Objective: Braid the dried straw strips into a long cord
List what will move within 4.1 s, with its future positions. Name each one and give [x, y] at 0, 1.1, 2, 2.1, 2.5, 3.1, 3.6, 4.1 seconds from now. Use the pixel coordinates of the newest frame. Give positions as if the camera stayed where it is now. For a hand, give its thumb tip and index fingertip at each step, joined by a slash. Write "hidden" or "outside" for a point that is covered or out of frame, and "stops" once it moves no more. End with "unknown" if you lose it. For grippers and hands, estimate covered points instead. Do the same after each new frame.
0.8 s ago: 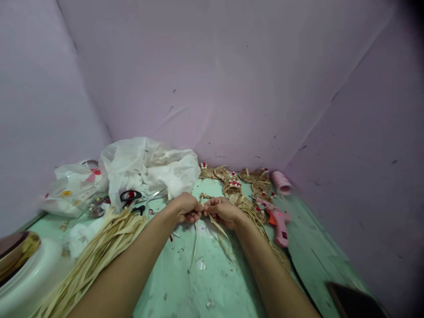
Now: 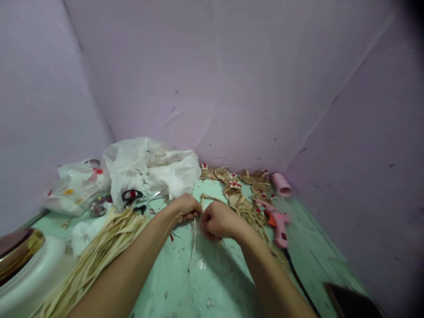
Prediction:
right hand: [208, 232]/[205, 239] [204, 215]/[207, 214] [206, 218]/[204, 218] [208, 218]/[205, 218] [224, 219]/[223, 223] [227, 202]/[225, 206] [209, 216]/[209, 218] [200, 218]/[203, 216]

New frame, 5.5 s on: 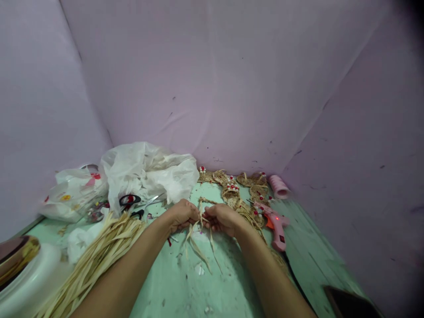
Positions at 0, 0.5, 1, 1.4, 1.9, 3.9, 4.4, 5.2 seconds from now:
left hand: [200, 219]/[197, 220] [194, 223]/[193, 226] [204, 231]/[202, 232] [203, 219]/[204, 221] [201, 223]/[199, 223] unknown
right hand: [205, 208]/[204, 218] [201, 219]/[203, 222] [204, 223]/[203, 221] [203, 221]/[202, 218] [212, 226]/[209, 229] unknown

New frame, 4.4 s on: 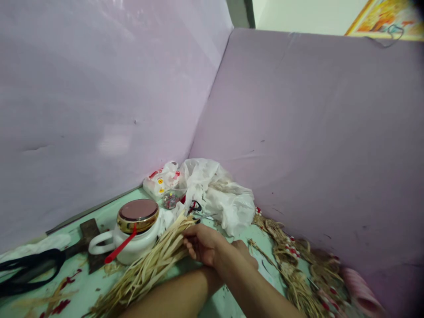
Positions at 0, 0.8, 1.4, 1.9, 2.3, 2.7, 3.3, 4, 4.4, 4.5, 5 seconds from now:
right hand: [181, 232]/[183, 237] [269, 283]/[263, 279] [271, 262]/[270, 274] [265, 274]/[257, 276] [270, 270]/[264, 267] [261, 270]/[259, 273] [261, 271]/[258, 269] [265, 282]/[261, 278] [263, 270]/[260, 264] [260, 270]/[259, 270] [254, 269]/[257, 273]

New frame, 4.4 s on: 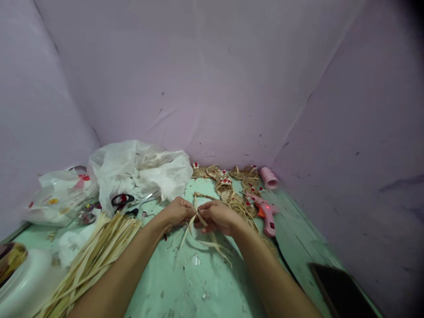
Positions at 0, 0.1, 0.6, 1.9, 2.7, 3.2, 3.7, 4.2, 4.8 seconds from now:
left hand: [196, 214]/[190, 218] [195, 215]/[190, 219] [188, 218]/[187, 224] [197, 220]/[195, 221] [197, 219]/[190, 219] [190, 223]/[190, 226] [200, 231]/[198, 235] [198, 218]/[201, 220] [199, 224]/[195, 224]
right hand: [200, 215]/[196, 213] [198, 217]/[196, 218] [197, 218]/[198, 220] [203, 220]/[199, 220] [208, 209]/[206, 208] [197, 220]/[200, 220] [197, 220]/[200, 221] [198, 220]/[201, 221] [202, 226]/[203, 224]

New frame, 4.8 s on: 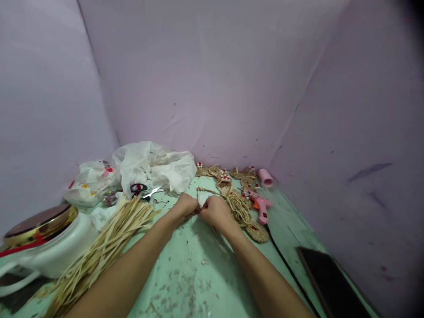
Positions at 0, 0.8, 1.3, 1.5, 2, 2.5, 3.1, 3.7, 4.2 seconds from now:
braided straw cord: [198, 203] [196, 204] [197, 192] [197, 197] [198, 202] [198, 202] [196, 203] stops
left hand: [201, 210]/[198, 208] [198, 209]/[194, 210] [201, 214]/[199, 211] [207, 220]/[208, 214] [199, 209]/[200, 212] [199, 210]/[196, 210] [196, 210]/[194, 210] [151, 198]/[153, 201] [148, 224]/[150, 222]

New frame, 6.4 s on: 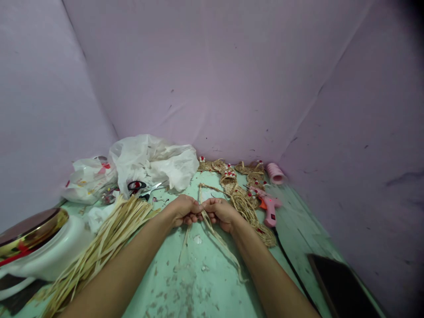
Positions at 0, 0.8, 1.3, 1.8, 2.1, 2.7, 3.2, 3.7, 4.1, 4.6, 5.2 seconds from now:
left hand: [207, 209]/[200, 210] [200, 212]/[195, 209] [197, 215]/[192, 213] [197, 213]/[196, 214] [191, 215]/[192, 215] [198, 221]/[195, 221] [194, 215]/[193, 217] [196, 214]/[192, 216] [196, 213]/[190, 214] [190, 216]/[190, 219] [191, 205]/[192, 211]
right hand: [202, 208]/[203, 208] [206, 212]/[206, 214] [197, 222]/[197, 223] [198, 210]/[198, 212] [197, 213]/[198, 217] [198, 214]/[199, 216] [201, 214]/[199, 216] [199, 219]/[197, 224] [204, 206]/[203, 207] [198, 215]/[200, 217] [197, 211]/[200, 217]

